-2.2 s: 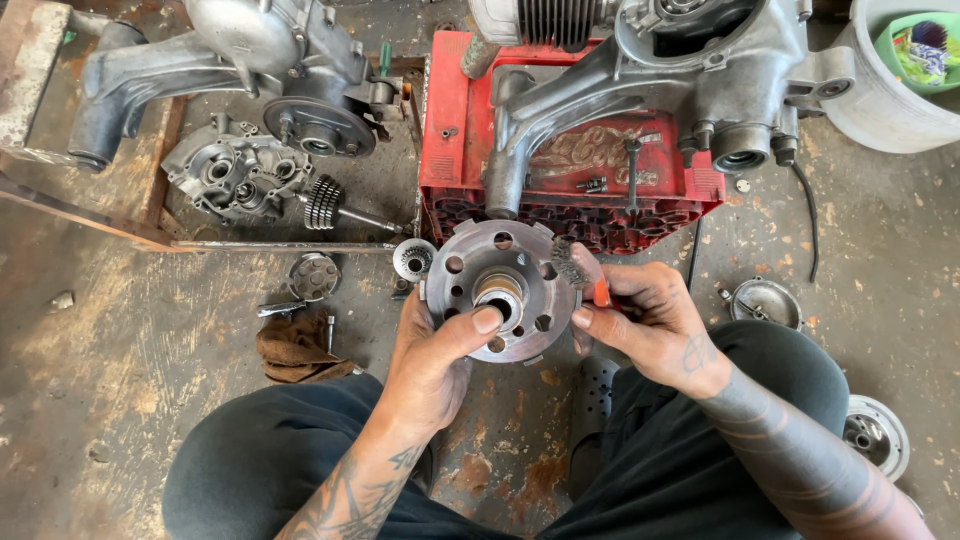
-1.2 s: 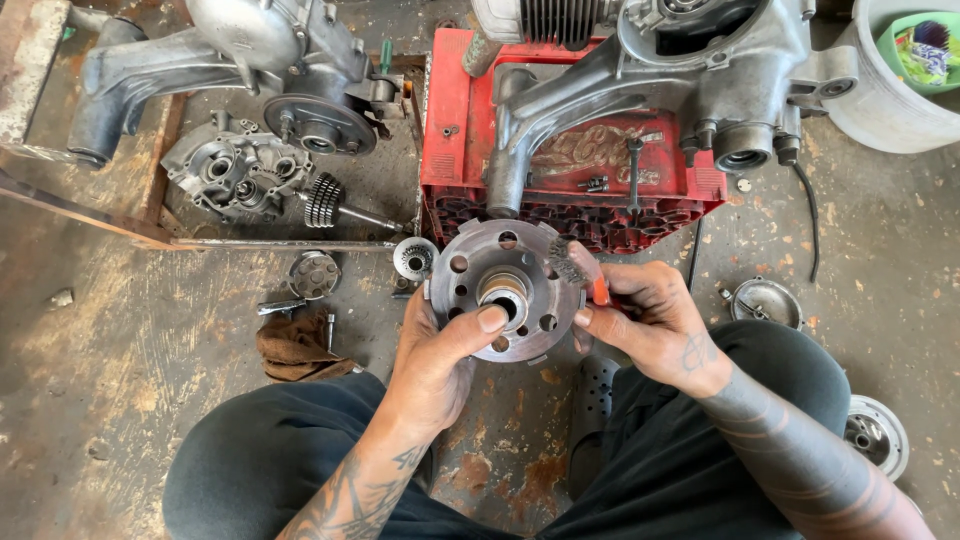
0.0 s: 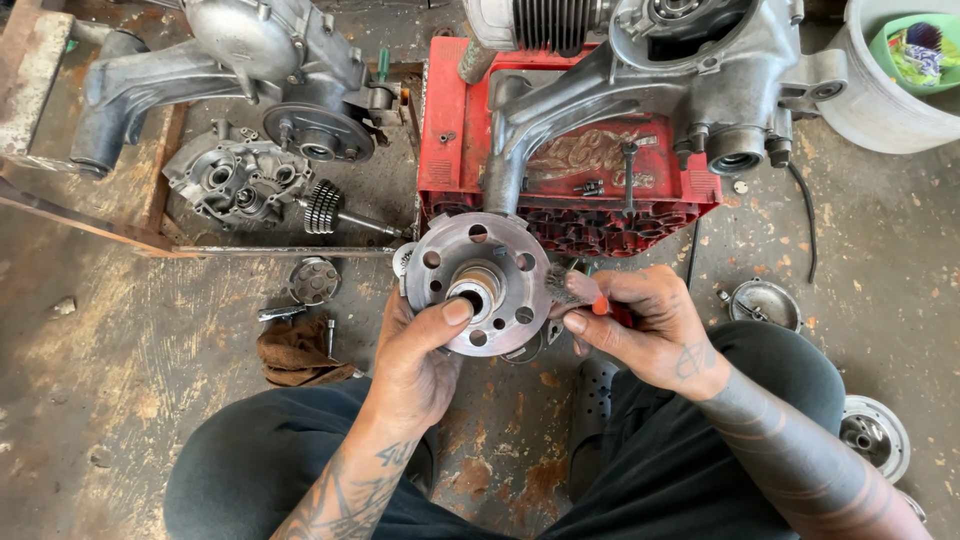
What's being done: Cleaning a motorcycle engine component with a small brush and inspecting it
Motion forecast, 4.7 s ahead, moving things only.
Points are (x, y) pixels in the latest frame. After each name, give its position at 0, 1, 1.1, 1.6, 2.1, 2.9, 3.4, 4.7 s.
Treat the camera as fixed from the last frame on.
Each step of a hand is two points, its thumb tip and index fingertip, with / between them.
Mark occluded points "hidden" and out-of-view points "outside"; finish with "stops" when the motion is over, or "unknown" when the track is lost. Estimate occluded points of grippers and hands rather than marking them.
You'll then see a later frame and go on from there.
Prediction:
left hand: (458, 304)/(473, 270) (486, 321)/(493, 286) (482, 322)/(493, 288) (488, 316)/(495, 286) (488, 318)/(495, 287) (493, 323)/(500, 282) (495, 321)/(502, 284) (489, 325)/(493, 289)

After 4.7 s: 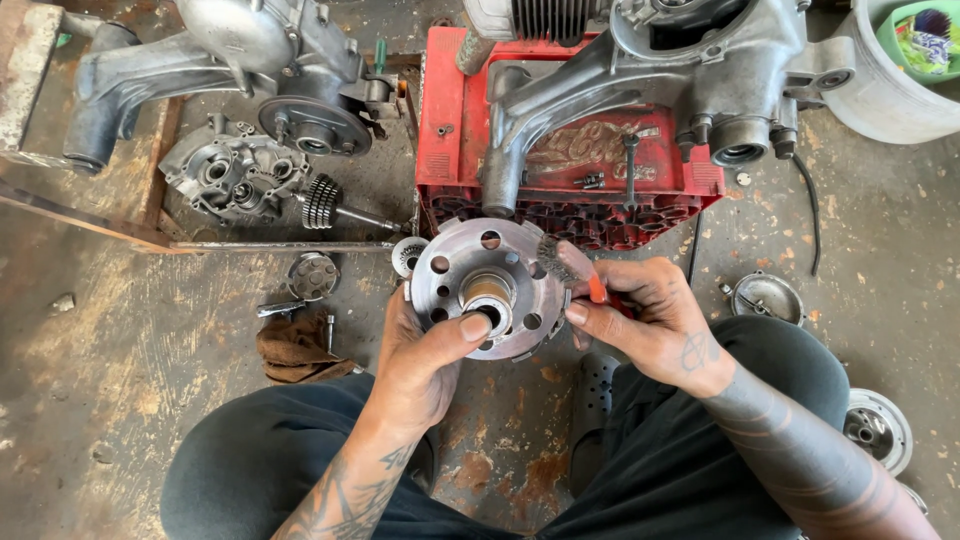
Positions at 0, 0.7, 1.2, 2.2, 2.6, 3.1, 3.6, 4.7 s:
red-handled toothbrush: (595, 288) (596, 288) (597, 287) (599, 288) (598, 288) (597, 287) (594, 287) (609, 274)
left hand: (487, 326)/(491, 288) (488, 332)/(492, 250) (490, 332)/(496, 255) (491, 329)/(495, 291) (488, 329)/(492, 253) (488, 331)/(492, 254) (506, 325)/(509, 293) (514, 341)/(509, 301)
right hand: (571, 307)/(572, 318) (571, 309)/(571, 319) (570, 309)/(573, 320) (571, 311)/(572, 318) (573, 313)/(574, 320) (572, 310)/(573, 318) (566, 309)/(573, 325) (587, 296)/(580, 300)

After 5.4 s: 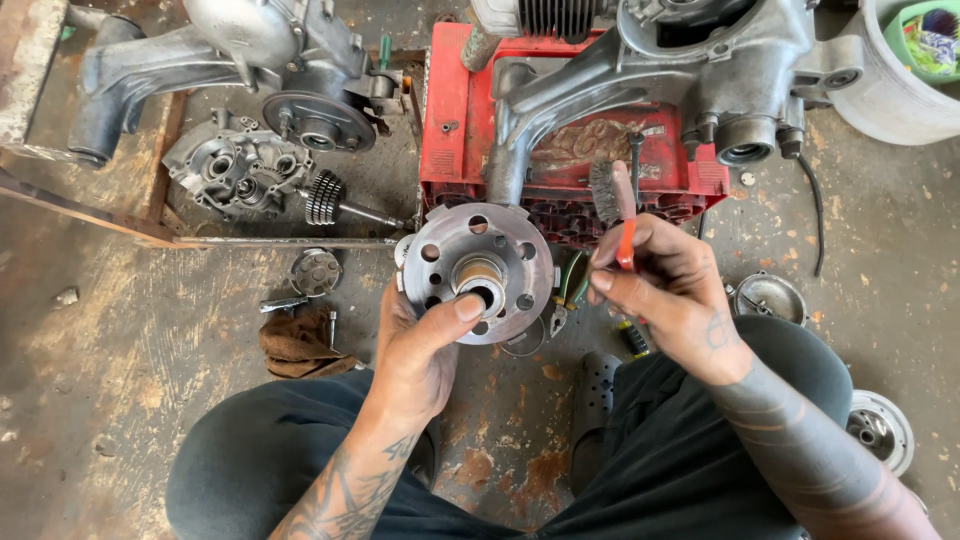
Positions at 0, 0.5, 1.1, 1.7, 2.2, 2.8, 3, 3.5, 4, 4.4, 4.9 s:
round metal clutch plate with hub: (477, 274) (466, 274) (432, 251) (434, 254) (433, 256) (421, 262) (424, 257) (455, 260) (501, 296) (509, 307) (431, 248)
red-handled toothbrush: (627, 247) (627, 252) (534, 297) (561, 265) (514, 305) (531, 296) (579, 239) (580, 232) (554, 257) (579, 234) (559, 239)
left hand: (479, 303)/(486, 279) (497, 305)/(477, 272) (375, 239)/(410, 248) (385, 246)/(417, 238) (378, 245)/(417, 247) (364, 242)/(402, 251) (369, 237)/(405, 243) (422, 240)/(440, 222) (482, 280)/(504, 263) (492, 308)/(511, 263) (370, 238)/(408, 209)
right hand: (594, 273)/(595, 261) (599, 282)/(594, 279) (552, 304)/(564, 288) (553, 271)/(570, 260) (526, 307)/(536, 297) (548, 296)/(555, 291) (587, 248)/(601, 234) (588, 240)/(603, 230) (569, 263)/(582, 255) (591, 246)/(608, 231) (570, 247)/(587, 243)

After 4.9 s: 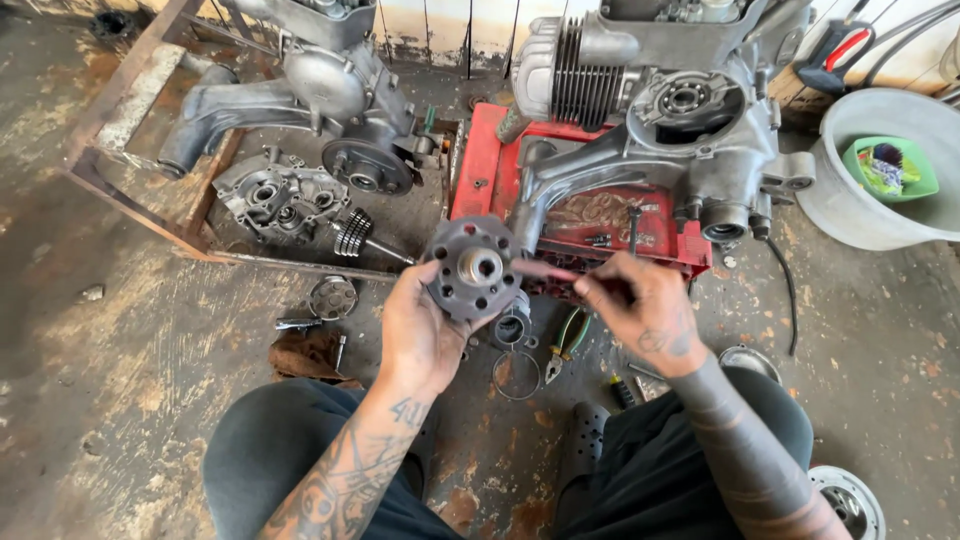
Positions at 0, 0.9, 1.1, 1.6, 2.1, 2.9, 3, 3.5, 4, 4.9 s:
round metal clutch plate with hub: (474, 268) (490, 259) (487, 261) (495, 268) (495, 261) (484, 267) (490, 271) (481, 266) (483, 265) (449, 258)
red-handled toothbrush: (574, 278) (548, 299) (545, 314) (611, 245) (595, 285) (544, 305) (547, 313) (553, 332) (554, 328) (533, 323)
left hand: (432, 251)/(458, 237) (404, 246)/(477, 238) (400, 248)/(470, 237) (481, 269)/(490, 249) (484, 265)/(484, 234) (477, 273)/(492, 235) (484, 275)/(502, 236) (472, 268)/(490, 232) (473, 267)/(492, 230) (443, 263)/(447, 228)
right hand: (583, 285)/(596, 283) (557, 303)/(566, 302) (558, 321)/(565, 319) (617, 255)/(628, 255) (600, 293)/(608, 288) (560, 312)/(569, 322) (561, 309)/(559, 333) (553, 322)/(536, 332) (560, 324)/(563, 353) (552, 341)/(562, 339)

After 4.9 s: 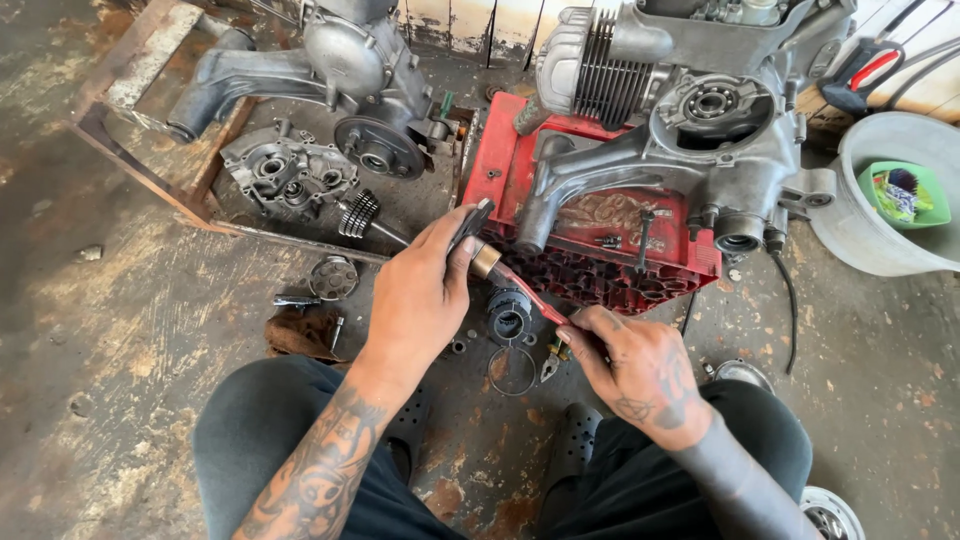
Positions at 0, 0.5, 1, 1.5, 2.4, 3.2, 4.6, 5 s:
round metal clutch plate with hub: (474, 240) (346, 162) (454, 209) (485, 236) (534, 277) (593, 352) (578, 314) (543, 307)
red-handled toothbrush: (552, 314) (562, 315) (563, 312) (552, 318) (548, 306) (577, 343) (626, 322) (644, 309)
left hand: (468, 244)/(474, 210) (340, 168)/(342, 141) (435, 215)/(445, 188) (474, 245)/(491, 209) (527, 287)/(543, 252) (569, 358)/(610, 348) (565, 343)/(578, 290) (538, 334)/(545, 306)
right hand: (570, 333)/(580, 332) (584, 333)/(588, 340) (586, 337)/(584, 326) (572, 341)/(568, 334) (565, 348)/(551, 319) (608, 302)/(591, 301) (624, 306)/(609, 293) (631, 306)/(622, 273)

